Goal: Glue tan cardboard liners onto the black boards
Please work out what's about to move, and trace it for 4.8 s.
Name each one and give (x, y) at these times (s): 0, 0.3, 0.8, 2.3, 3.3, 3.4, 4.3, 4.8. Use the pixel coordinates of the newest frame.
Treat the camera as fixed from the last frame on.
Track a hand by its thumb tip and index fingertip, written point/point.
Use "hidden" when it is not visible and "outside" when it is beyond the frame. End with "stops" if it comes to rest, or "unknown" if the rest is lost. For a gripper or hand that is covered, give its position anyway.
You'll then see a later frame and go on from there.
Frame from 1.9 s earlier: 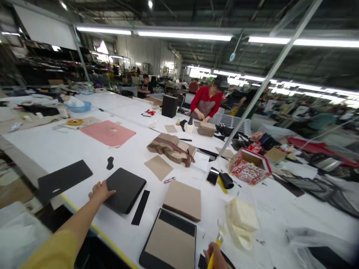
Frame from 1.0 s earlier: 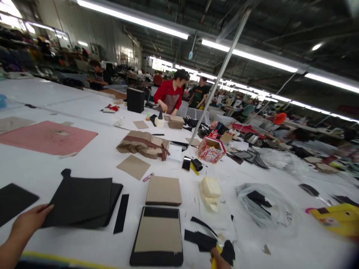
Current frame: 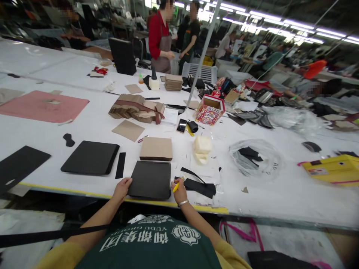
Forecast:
yellow-handled glue brush: (178, 185) (177, 182) (170, 181) (207, 161) (152, 145) (150, 146) (171, 151) (184, 155)
right hand: (172, 183)/(174, 182) (172, 181)/(174, 178) (168, 182)/(169, 179) (208, 157)/(210, 156) (150, 144)/(150, 145) (147, 146)/(147, 147) unknown

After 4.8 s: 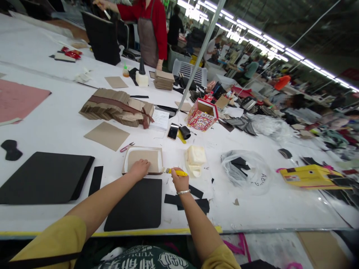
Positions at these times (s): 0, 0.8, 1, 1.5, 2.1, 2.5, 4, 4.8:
yellow-handled glue brush: (177, 173) (172, 177) (163, 174) (181, 188) (169, 207) (165, 196) (162, 193) (163, 191)
tan cardboard liner: (144, 159) (134, 144) (134, 149) (140, 184) (139, 210) (137, 199) stops
left hand: (147, 172)/(149, 167) (125, 152)/(126, 151) (115, 158)/(116, 157) (100, 182)/(102, 175) (115, 212)/(115, 214) (114, 199)/(114, 202) (116, 194)/(114, 197) (114, 194)/(122, 187)
right hand: (173, 170)/(172, 171) (166, 175)/(167, 174) (158, 171)/(161, 171) (170, 189)/(175, 188) (165, 206)/(165, 205) (160, 196)/(162, 195) (159, 194)/(160, 193) (160, 192)/(162, 189)

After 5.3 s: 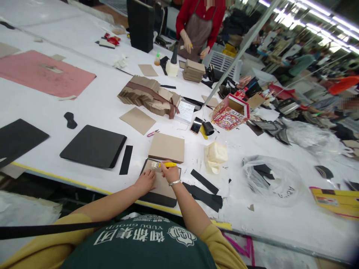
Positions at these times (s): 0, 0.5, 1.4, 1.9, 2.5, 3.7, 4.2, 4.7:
yellow-handled glue brush: (165, 165) (184, 173) (200, 180) (200, 181) (186, 188) (185, 169) stops
black strip: (204, 182) (204, 182) (203, 181) (186, 178) (162, 182) (164, 166) stops
left hand: (154, 186)/(157, 174) (154, 186)/(156, 176) (138, 177)/(134, 179) (170, 182)/(169, 169) (154, 174)/(152, 175) (150, 162)/(148, 166) stops
right hand: (161, 163)/(161, 163) (182, 171)/(181, 172) (200, 182)/(199, 179) (194, 183)/(194, 177) (181, 193)/(183, 189) (181, 169)/(183, 166) stops

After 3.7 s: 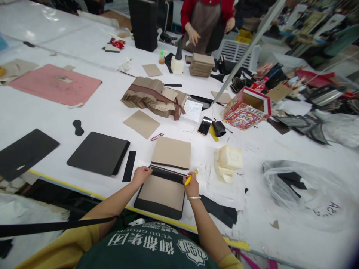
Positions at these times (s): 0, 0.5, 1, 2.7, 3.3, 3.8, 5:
yellow-handled glue brush: (191, 178) (190, 178) (188, 177) (177, 193) (191, 207) (195, 194) hidden
black board: (98, 153) (98, 153) (98, 153) (108, 170) (162, 194) stops
black strip: (167, 174) (167, 174) (167, 174) (162, 183) hidden hidden hidden
left hand: (152, 170)/(150, 175) (153, 170)/(150, 175) (152, 170)/(149, 174) (71, 177)/(74, 172) (141, 201)/(133, 205) (147, 214)/(153, 204) (155, 229)/(165, 215)
right hand: (185, 178)/(188, 174) (185, 177)/(188, 174) (184, 177)/(187, 173) (167, 190)/(170, 182) (186, 206)/(188, 201) (194, 193)/(191, 187) unknown

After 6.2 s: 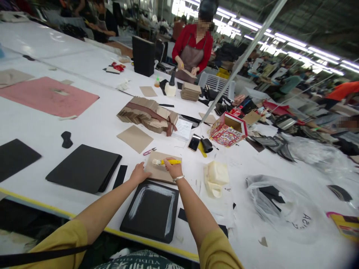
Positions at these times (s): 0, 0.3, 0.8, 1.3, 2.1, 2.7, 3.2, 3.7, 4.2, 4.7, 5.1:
yellow-handled glue brush: (167, 162) (157, 160) (187, 168) (178, 178) (173, 179) (189, 179) (194, 227) (179, 216) (177, 214) (176, 212) (175, 211)
tan cardboard liner: (163, 167) (163, 167) (163, 167) (164, 167) (165, 165) (170, 172) (159, 212) (153, 204) stops
left hand: (150, 172)/(144, 163) (151, 173)/(144, 164) (150, 173)/(146, 165) (149, 173)/(146, 165) (152, 171)/(152, 167) (162, 185)/(162, 175) (139, 203)/(138, 204) (136, 195)/(135, 197) stops
right hand: (167, 160)/(166, 161) (156, 158)/(156, 159) (187, 165)/(185, 167) (177, 179)/(176, 172) (168, 180)/(171, 177) (180, 179)/(185, 173) (187, 221)/(190, 221) (175, 212)/(175, 213) (175, 211)/(175, 211) stops

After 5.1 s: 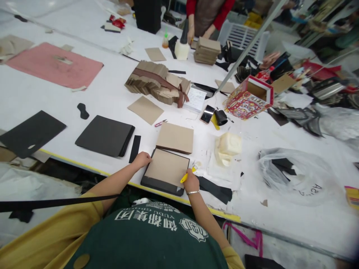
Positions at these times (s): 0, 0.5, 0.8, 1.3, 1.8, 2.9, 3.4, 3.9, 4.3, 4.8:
yellow-handled glue brush: (188, 175) (199, 172) (174, 156) (200, 167) (204, 186) (201, 182) (197, 187) (198, 186) (204, 186) (200, 185)
black strip: (214, 189) (214, 189) (214, 189) (214, 189) (214, 189) (214, 189) (212, 191) (213, 191) (215, 194) (192, 211)
left hand: (153, 161)/(151, 162) (160, 167)/(167, 165) (164, 177)/(170, 173) (164, 177)/(169, 174) (163, 180)/(168, 175) (169, 180)/(172, 174) (167, 181)/(170, 179) (168, 181)/(170, 179) (171, 183)/(173, 179) (195, 190)/(192, 181)
right hand: (187, 177)/(187, 174) (193, 169)/(196, 167) (174, 153)/(172, 154) (197, 163)/(195, 165) (202, 187)/(201, 182) (198, 184)/(197, 181) (197, 190)/(194, 187) (196, 189)/(194, 185) (201, 187)/(199, 183) (196, 183)/(194, 181)

